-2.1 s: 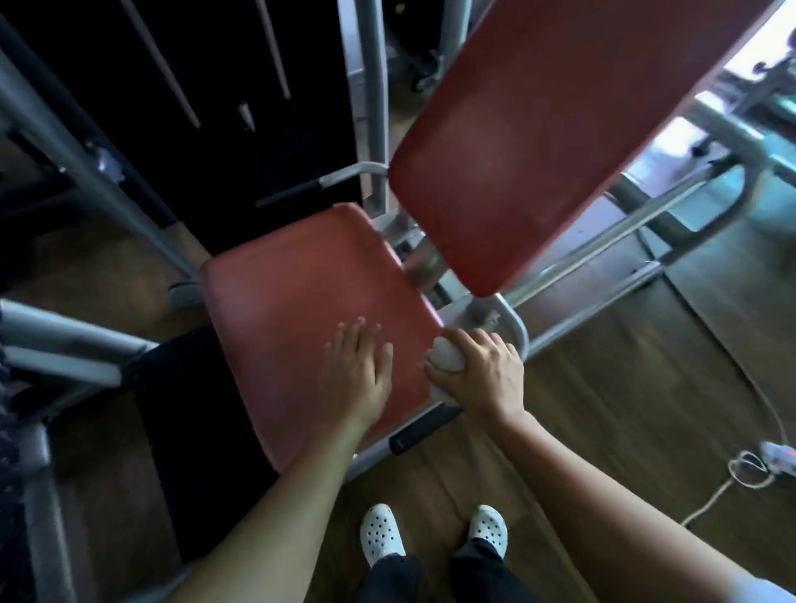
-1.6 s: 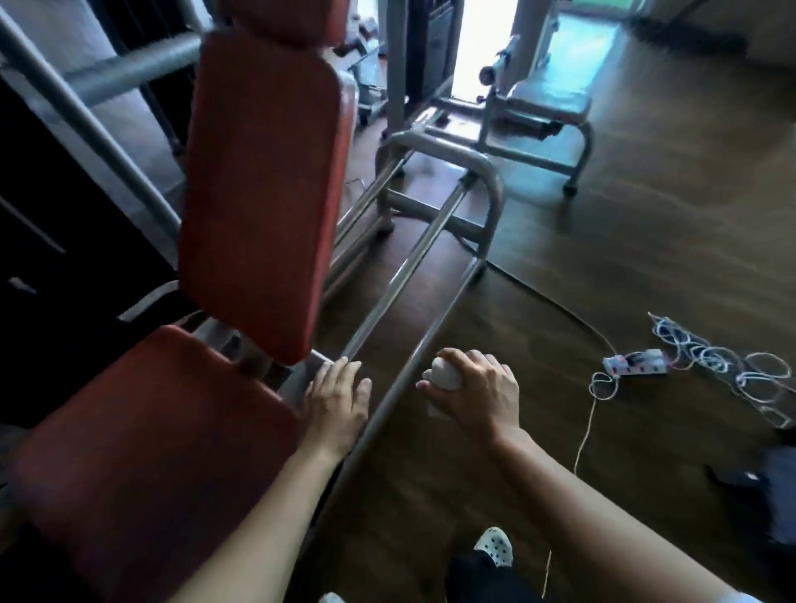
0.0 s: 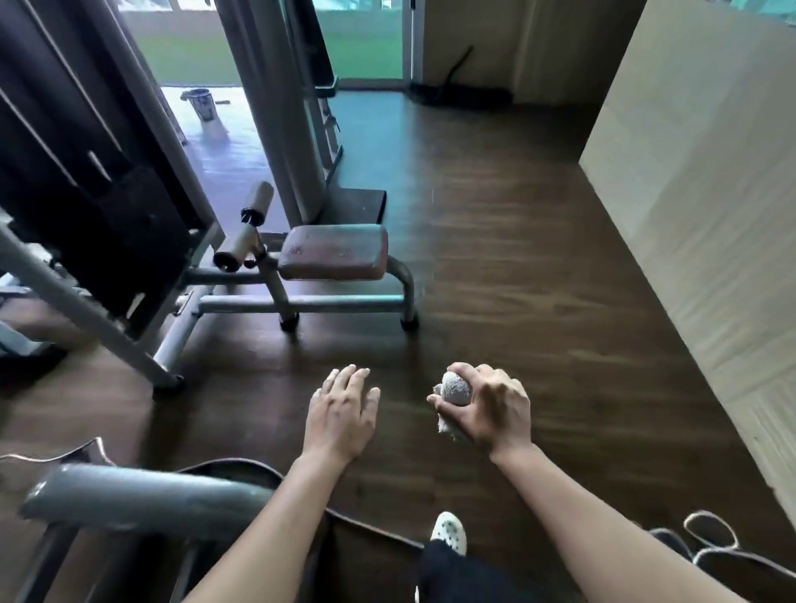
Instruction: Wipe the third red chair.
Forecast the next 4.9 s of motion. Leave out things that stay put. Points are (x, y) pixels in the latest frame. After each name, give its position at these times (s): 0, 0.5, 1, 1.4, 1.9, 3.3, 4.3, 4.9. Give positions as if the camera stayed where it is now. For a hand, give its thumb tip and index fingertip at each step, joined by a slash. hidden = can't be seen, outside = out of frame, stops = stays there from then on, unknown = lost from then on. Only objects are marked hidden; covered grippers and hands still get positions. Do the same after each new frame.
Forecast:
small white towel: (454, 399) (423, 231) (375, 165) (350, 161) (318, 219) (296, 240) (294, 245) (311, 258)
left hand: (374, 389)/(365, 369) (369, 241)/(359, 241) (338, 182)/(329, 181) (326, 172)/(314, 182) (307, 230)/(297, 240) (302, 259)/(286, 264) (298, 238)/(286, 240) (317, 255)/(304, 251)
right hand: (432, 401)/(454, 379) (410, 235)/(421, 222) (365, 170)/(372, 162) (344, 165)/(344, 160) (315, 223)/(312, 218) (291, 245)/(283, 245) (313, 232)/(302, 227) (311, 236)/(299, 233)

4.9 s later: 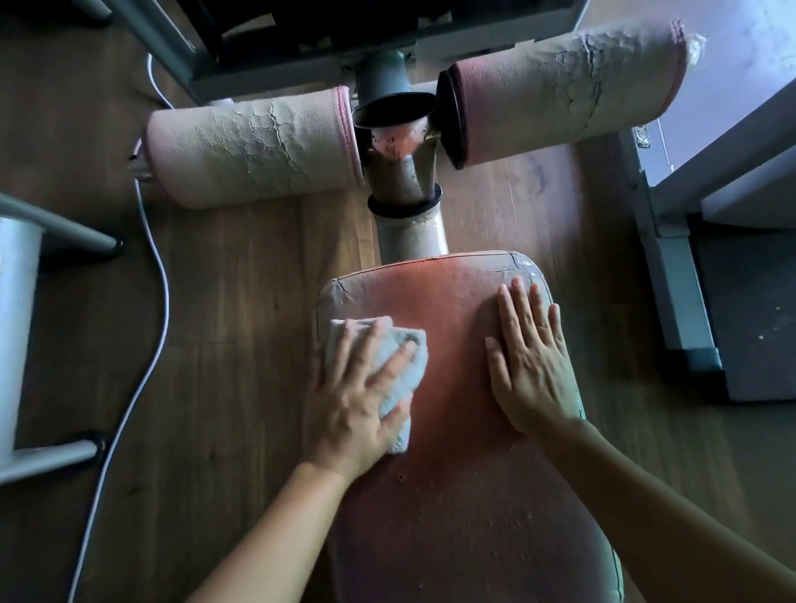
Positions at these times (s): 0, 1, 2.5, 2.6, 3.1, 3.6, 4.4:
small white towel: (379, 379) (405, 442) (434, 561) (408, 472) (468, 592) (460, 551) (559, 533)
left hand: (406, 389)/(410, 341) (407, 469)/(441, 426) (453, 581)/(469, 527) (442, 483)/(439, 430) (470, 568)/(477, 498) (373, 476)/(367, 420) (390, 479)/(369, 417)
right hand: (492, 338)/(504, 286) (505, 458)/(532, 407) (537, 560)/(556, 500) (542, 561)/(561, 499) (554, 561)/(570, 498) (413, 528)/(447, 476) (525, 507)/(559, 464)

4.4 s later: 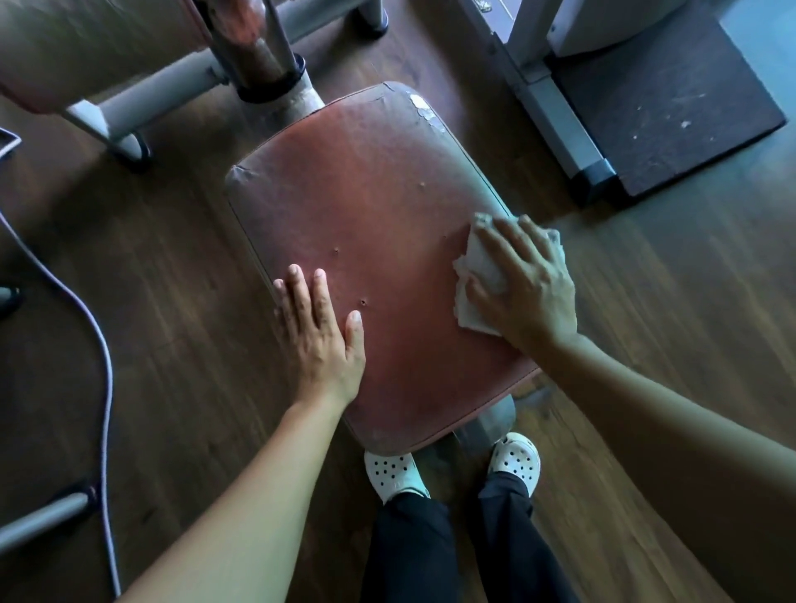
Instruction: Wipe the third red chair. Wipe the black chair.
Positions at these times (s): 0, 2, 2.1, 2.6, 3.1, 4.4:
small white towel: (504, 276) outside hidden hidden hidden hidden

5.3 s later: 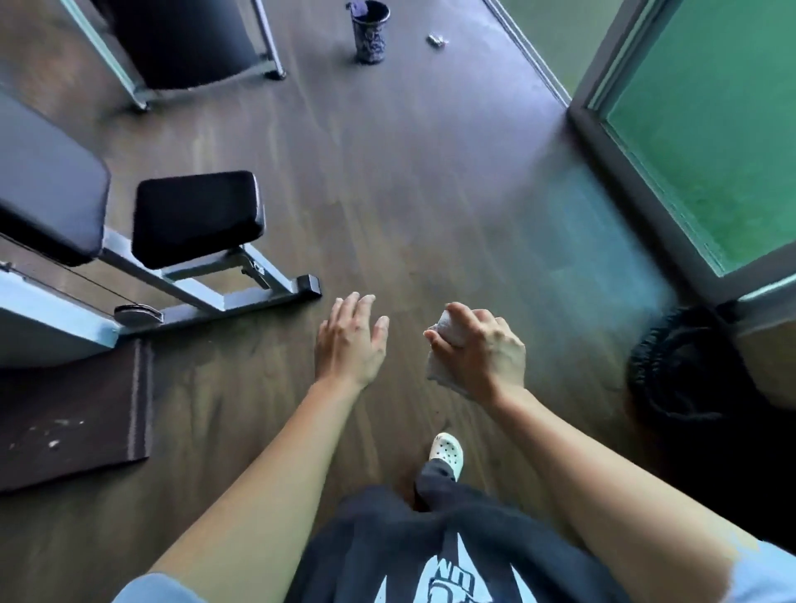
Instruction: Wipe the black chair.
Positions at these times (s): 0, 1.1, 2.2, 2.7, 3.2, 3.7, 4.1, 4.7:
small white towel: (446, 349) (218, 144) (158, 184) (149, 188) (161, 189) (163, 203) (150, 220) (186, 218)
left hand: (382, 318)/(367, 298) (199, 171)/(188, 185) (171, 226)/(141, 234) (174, 227)/(143, 234) (157, 196)/(133, 204) (176, 197)/(160, 191) (153, 218)/(138, 213) (209, 213)/(192, 201)
right hand: (429, 334)/(449, 316) (207, 148)/(209, 138) (144, 197)/(139, 188) (135, 200)/(132, 198) (186, 176)/(181, 167) (197, 184)/(191, 172) (197, 191)/(190, 179) (220, 189)/(215, 175)

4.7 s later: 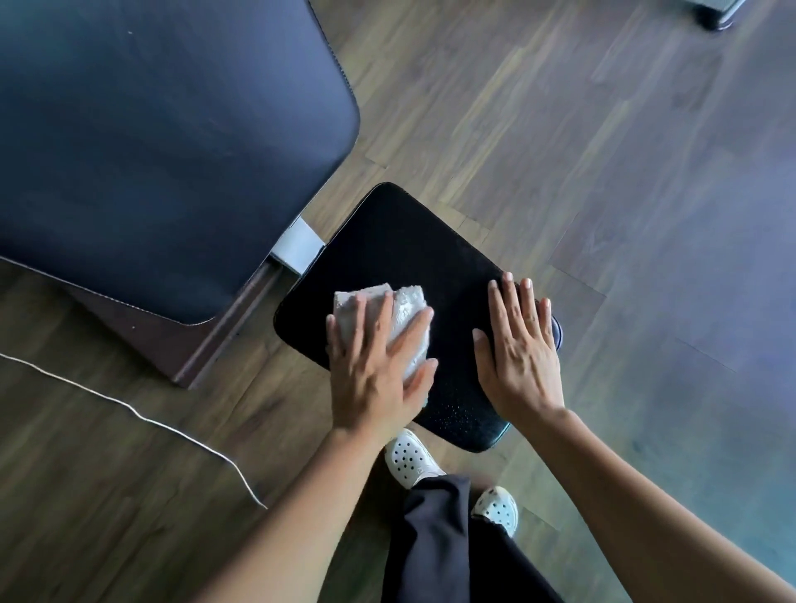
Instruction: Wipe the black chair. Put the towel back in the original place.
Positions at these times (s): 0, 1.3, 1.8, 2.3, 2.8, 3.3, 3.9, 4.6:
small white towel: (383, 338) (430, 271) (457, 307) (513, 322) (491, 386) (461, 407) (476, 462) outside
left hand: (425, 355)/(420, 308) (457, 283)/(459, 248) (380, 280)/(372, 242) (379, 288)/(375, 246) (368, 315)/(367, 271) (361, 317)/(364, 276) (390, 369)/(397, 315) unknown
right hand: (481, 325)/(497, 280) (516, 356)/(540, 311) (436, 287)/(457, 243) (470, 304)/(507, 268) (434, 398)/(454, 352) (399, 406)/(412, 380) (432, 441)/(470, 411) outside

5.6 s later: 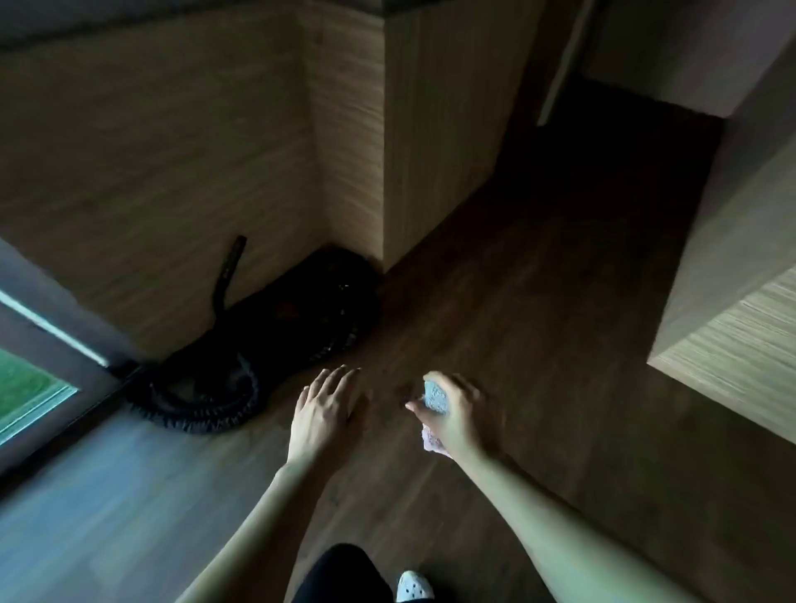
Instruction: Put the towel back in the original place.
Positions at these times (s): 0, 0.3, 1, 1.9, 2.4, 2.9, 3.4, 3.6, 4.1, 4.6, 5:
small white towel: (435, 414) (502, 353) (789, 370) outside outside hidden hidden hidden hidden hidden hidden
left hand: (367, 396)/(360, 377) (453, 309)/(450, 307) (761, 318)/(744, 319) outside outside unknown
right hand: (407, 404)/(426, 378) (482, 334)/(504, 324) (782, 346)/outside outside outside unknown

